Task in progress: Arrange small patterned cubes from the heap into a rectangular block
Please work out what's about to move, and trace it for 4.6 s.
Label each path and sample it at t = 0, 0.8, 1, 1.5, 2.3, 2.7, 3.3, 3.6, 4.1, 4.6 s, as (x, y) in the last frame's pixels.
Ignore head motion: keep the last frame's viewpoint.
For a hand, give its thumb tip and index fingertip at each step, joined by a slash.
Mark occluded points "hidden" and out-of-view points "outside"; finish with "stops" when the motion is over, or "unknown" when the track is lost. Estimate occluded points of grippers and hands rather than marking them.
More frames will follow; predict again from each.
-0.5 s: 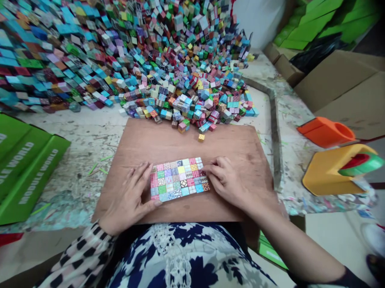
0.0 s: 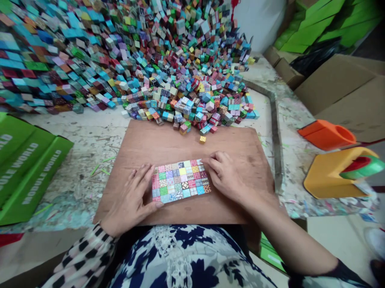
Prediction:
small bunch of green, blue and pastel cubes: (185, 128) (185, 128) (185, 128) (180, 133) (176, 141) (175, 144) (173, 144) hidden hidden hidden
small bunch of red and blue cubes: hidden hidden hidden (209, 124) (209, 127) (210, 129) (222, 141) (220, 144) stops
right hand: (208, 166)/(201, 166) (192, 168)/(190, 152) (185, 139)/(189, 129) (176, 137)/(183, 129) (203, 132)/(213, 126) (206, 133)/(212, 127) (220, 146)/(224, 142) (218, 152)/(218, 139) (219, 161)/(217, 144) (213, 155)/(222, 146)

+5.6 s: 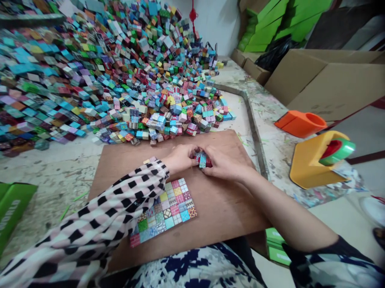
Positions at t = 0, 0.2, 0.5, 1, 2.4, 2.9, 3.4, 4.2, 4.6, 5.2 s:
yellow patterned cube: hidden hidden hidden hidden hidden (190, 165) (188, 151) stops
small bunch of green, blue and pastel cubes: (149, 161) (149, 161) (149, 161) (149, 161) (149, 161) (149, 161) (153, 164) (158, 168) (161, 169) (167, 170)
small bunch of red and blue cubes: (202, 159) (203, 159) (205, 158) (204, 158) (207, 161) (200, 163) (198, 165) (179, 167) (179, 166) (183, 168)
left hand: (197, 163)/(202, 155) (200, 166)/(202, 155) (206, 166)/(198, 154) (204, 165)/(202, 153) (201, 163)/(205, 155) (192, 168)/(189, 163) (188, 153)/(191, 145) (162, 174)/(167, 162) (169, 174)/(173, 163) (173, 171)/(180, 156)
right hand: (204, 168)/(197, 153) (206, 170)/(198, 147) (207, 169)/(196, 152) (207, 169)/(197, 153) (209, 170)/(202, 153) (197, 166)/(194, 154) (198, 170)/(193, 160) (179, 171)/(176, 167) (177, 172)/(171, 166) (181, 173)/(172, 162)

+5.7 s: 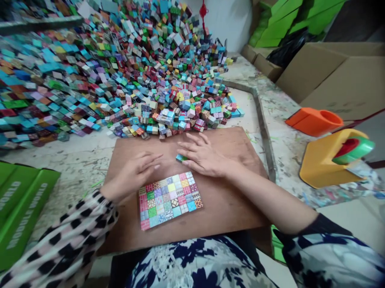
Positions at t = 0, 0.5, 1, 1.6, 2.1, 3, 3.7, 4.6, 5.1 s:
rectangular block of patterned cubes: (170, 200) (170, 200) (172, 198) (178, 197) stops
small bunch of green, blue and pastel cubes: (180, 158) (196, 169) (196, 173) (196, 175) (194, 176) hidden hidden hidden hidden
left hand: (161, 165)/(165, 157) (139, 200)/(143, 181) (155, 199)/(153, 181) (151, 197)/(148, 178) (145, 198)/(143, 178) (133, 198)/(132, 182) (184, 215)/(173, 175) (195, 215)/(186, 171) (195, 209)/(192, 173)
right hand: (184, 162)/(177, 153) (202, 174)/(194, 162) (198, 179)/(193, 164) (208, 168)/(199, 157) (204, 170)/(195, 163) (212, 195)/(209, 178) (190, 214)/(178, 176) (202, 215)/(192, 171) (199, 209)/(186, 174)

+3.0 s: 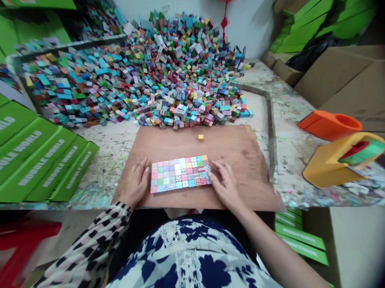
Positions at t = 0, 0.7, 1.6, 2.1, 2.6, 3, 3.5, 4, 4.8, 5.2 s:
left hand: (148, 169)/(148, 159) (186, 189)/(181, 158) (194, 190)/(192, 155) (195, 186)/(196, 157) (139, 162)/(145, 150) (145, 168)/(151, 155) (143, 167)/(145, 158) (144, 167)/(148, 160) stops
right hand: (210, 174)/(210, 162) (190, 190)/(184, 158) (201, 192)/(196, 156) (199, 188)/(191, 159) (211, 159)/(211, 144) (196, 164)/(197, 148) (223, 176)/(223, 169) (219, 186)/(210, 183) (205, 185)/(198, 184) (198, 186)/(192, 186)

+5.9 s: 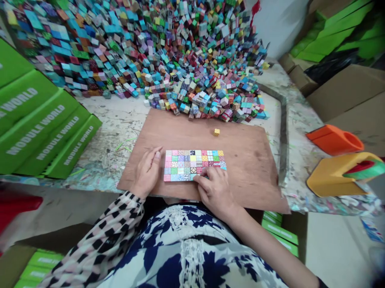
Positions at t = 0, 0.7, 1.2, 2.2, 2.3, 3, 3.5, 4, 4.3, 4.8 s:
handful of mixed patterned cubes: hidden hidden hidden hidden hidden (205, 102) (203, 116) (201, 127) (199, 129) (195, 130)
left hand: (159, 154)/(163, 148) (159, 154)/(163, 148) (159, 154)/(164, 149) (172, 160)/(173, 144) (174, 149)/(175, 136) (203, 111)/(198, 93) (199, 125)/(203, 108) (196, 144)/(203, 117) (197, 145)/(204, 118) (193, 139)/(196, 122)
right hand: (201, 181)/(194, 180) (191, 182)/(184, 180) (181, 184)/(174, 182) (209, 162)/(209, 146) (216, 149)/(216, 136) (204, 116)/(216, 92) (204, 125)/(205, 106) (204, 144)/(206, 123) (198, 144)/(201, 123) (199, 144)/(199, 137)

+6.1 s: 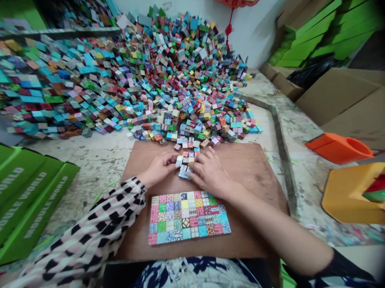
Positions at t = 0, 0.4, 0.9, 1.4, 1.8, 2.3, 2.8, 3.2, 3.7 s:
left hand: (177, 165)/(182, 157) (179, 165)/(180, 158) (179, 167)/(180, 160) (183, 175)/(182, 156) (185, 183)/(183, 158) stops
right hand: (186, 173)/(187, 166) (183, 182)/(183, 172) (183, 183)/(182, 171) (186, 182)/(188, 171) (189, 165)/(188, 163) (193, 171)/(191, 164) (190, 163)/(189, 165) (187, 180)/(193, 174) (188, 177)/(189, 165)

